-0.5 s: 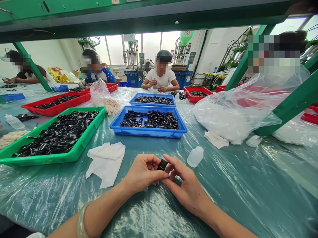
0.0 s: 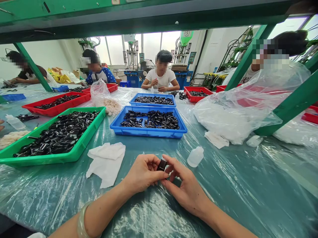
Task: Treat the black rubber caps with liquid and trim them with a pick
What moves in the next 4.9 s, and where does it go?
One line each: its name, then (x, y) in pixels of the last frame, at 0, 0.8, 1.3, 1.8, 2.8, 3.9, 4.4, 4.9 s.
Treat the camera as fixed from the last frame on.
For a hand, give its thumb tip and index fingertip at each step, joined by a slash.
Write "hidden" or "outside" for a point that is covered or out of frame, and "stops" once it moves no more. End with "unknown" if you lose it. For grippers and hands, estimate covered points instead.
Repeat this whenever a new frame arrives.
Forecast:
black rubber cap: (162, 165) (159, 158) (147, 148) hidden hidden hidden hidden hidden
handful of black rubber caps: hidden hidden hidden hidden hidden (173, 120) (167, 112) (162, 114)
left hand: (169, 174)/(162, 172) (167, 165)/(161, 165) (155, 152)/(149, 152) (71, 138)/(73, 136) (174, 131)/(173, 115) (175, 124)/(172, 122) (169, 115)/(168, 116) (165, 117)/(163, 117)

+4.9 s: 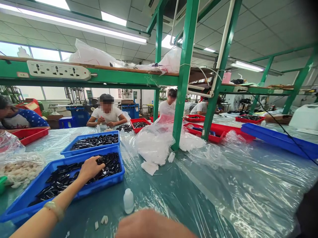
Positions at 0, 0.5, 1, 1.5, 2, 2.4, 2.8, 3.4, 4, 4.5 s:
handful of black rubber caps: (100, 161) (98, 165) (100, 166) (99, 166) (99, 165) (87, 162) (70, 187) outside outside outside
small clear plastic packet: (171, 157) (171, 158) (172, 153) (171, 151) hidden hidden hidden hidden hidden hidden
left hand: (102, 164)/(102, 163) (102, 166)/(102, 164) (103, 167)/(103, 165) (104, 167)/(103, 165) (103, 165)/(103, 163) (96, 162)/(95, 159) (82, 175)/(80, 173) outside/(64, 237) outside outside/(80, 235)
right hand: outside/(127, 235) (168, 160)/(171, 156) (170, 153)/(171, 151) (170, 150)/(171, 149) (174, 155)/(175, 153) (179, 160)/(179, 158) (163, 180)/(162, 176) outside outside outside

